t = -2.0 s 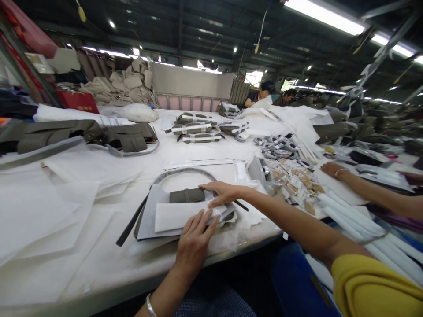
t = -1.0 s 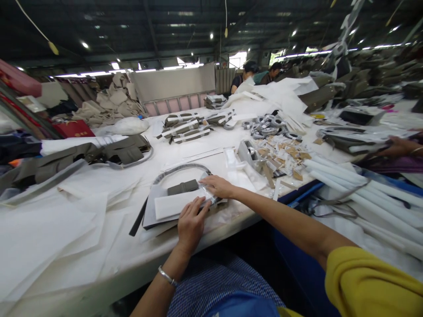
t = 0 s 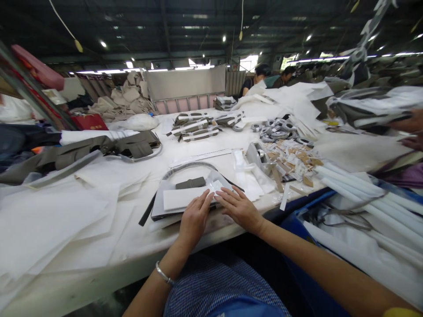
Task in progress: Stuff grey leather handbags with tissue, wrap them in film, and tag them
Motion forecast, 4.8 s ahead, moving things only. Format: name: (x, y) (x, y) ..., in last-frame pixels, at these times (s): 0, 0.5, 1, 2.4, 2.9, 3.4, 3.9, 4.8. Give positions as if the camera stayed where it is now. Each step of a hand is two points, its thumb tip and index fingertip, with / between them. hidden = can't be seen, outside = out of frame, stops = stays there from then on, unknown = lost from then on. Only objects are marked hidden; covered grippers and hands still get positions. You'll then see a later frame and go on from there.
grey handbag wrapped in film: (190, 193) (190, 189) (182, 186) (181, 183) (179, 171) (205, 188) (203, 191) (202, 192)
translucent film strip: hidden hidden hidden (213, 235) (204, 239) stops
left hand: (208, 208)/(214, 194) (176, 211)/(182, 198) (178, 211)/(171, 194) (173, 209)/(166, 195) (169, 197)/(160, 184) (194, 216)/(201, 206) (194, 217)/(202, 207) (197, 220)/(205, 208)
right hand: (224, 210)/(214, 199) (214, 207)/(210, 201) (197, 202)/(199, 195) (199, 211)/(207, 190) (187, 226)/(187, 202) (202, 205)/(195, 201) (177, 176)/(181, 175) (171, 167)/(171, 171)

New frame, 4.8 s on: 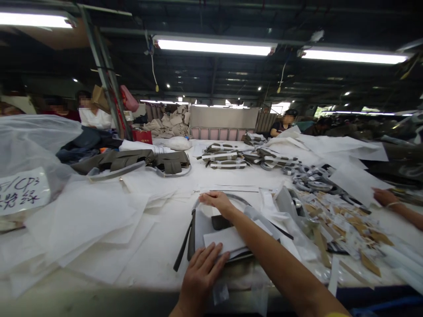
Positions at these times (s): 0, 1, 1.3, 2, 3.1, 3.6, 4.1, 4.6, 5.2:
translucent film strip: (221, 291) (221, 291) (221, 291) (221, 291) (222, 297) (221, 300) (217, 251) (214, 247) (213, 242)
left hand: (218, 267)/(229, 254) (211, 265)/(217, 252) (215, 265)/(215, 244) (215, 265)/(218, 248) (216, 265)/(222, 247) (215, 263)/(221, 246) (212, 264)/(218, 249) stops
right hand: (202, 195)/(199, 197) (218, 247)/(210, 248) (218, 254)/(212, 255) (211, 237)/(207, 237) (227, 294)/(220, 292) (226, 296)/(217, 297) (221, 250)/(217, 253) (218, 245)/(217, 248) (214, 242)/(214, 235)

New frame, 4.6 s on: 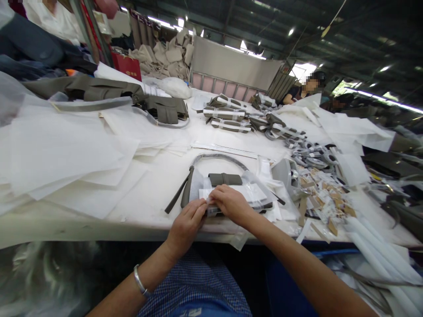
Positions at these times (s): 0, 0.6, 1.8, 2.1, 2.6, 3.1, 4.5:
right hand: (213, 199)/(211, 203) (209, 197)/(209, 191) (311, 177)/(307, 178) (315, 199)/(312, 201) (309, 211)/(307, 210) (227, 223)/(229, 220) (208, 209)/(208, 200)

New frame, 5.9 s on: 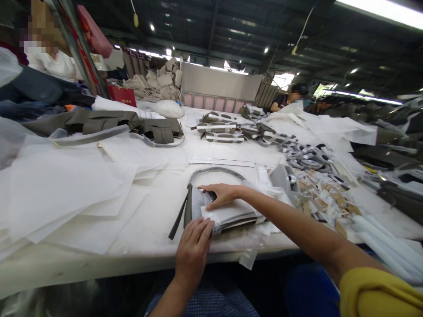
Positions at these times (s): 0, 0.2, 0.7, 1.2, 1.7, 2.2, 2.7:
grey handbag wrapped in film: (223, 209) (223, 208) (227, 207) (232, 207) (234, 207) (239, 209) (239, 208)
translucent film strip: (210, 218) (210, 218) (213, 216) (217, 218) (218, 218) (220, 220) (219, 216)
left hand: (207, 235)/(214, 222) (208, 235)/(214, 222) (208, 239)/(216, 223) (213, 195)/(216, 194) (203, 190)/(200, 178) (213, 238)/(219, 227) (215, 237)/(220, 232)
right hand: (209, 210)/(198, 187) (207, 204)/(199, 188) (217, 192)/(213, 191) (226, 208)/(221, 205) (247, 224)/(243, 214) (237, 242)/(232, 231) (226, 247)/(222, 231)

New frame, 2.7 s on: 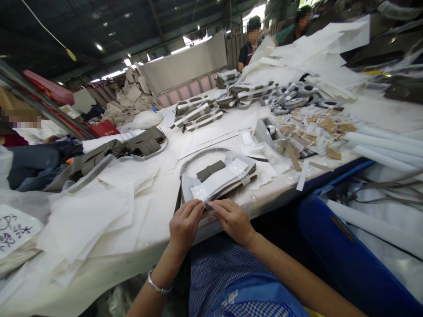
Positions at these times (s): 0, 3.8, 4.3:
grey handbag wrapped in film: (217, 179) hidden (189, 158)

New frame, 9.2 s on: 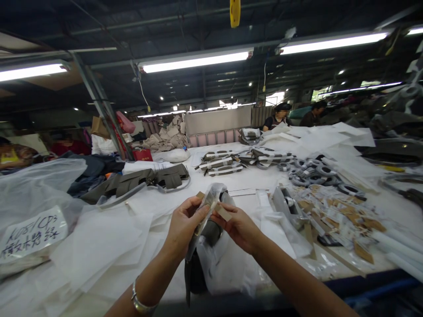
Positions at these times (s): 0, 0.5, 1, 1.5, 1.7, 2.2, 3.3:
grey handbag wrapped in film: (211, 247) (214, 248) (217, 246) (225, 241) (226, 239) (226, 239) (222, 234)
left hand: (209, 207)/(208, 205) (213, 208)/(208, 207) (212, 204)/(213, 205) (215, 216)/(213, 198) (216, 219)/(214, 197) (217, 207)/(207, 197) (210, 205)/(201, 196)
right hand: (218, 209)/(213, 205) (215, 203)/(210, 203) (217, 204)/(217, 212) (215, 205)/(214, 210) (216, 206)/(215, 210) (233, 206)/(227, 202) (300, 225)/(301, 230)

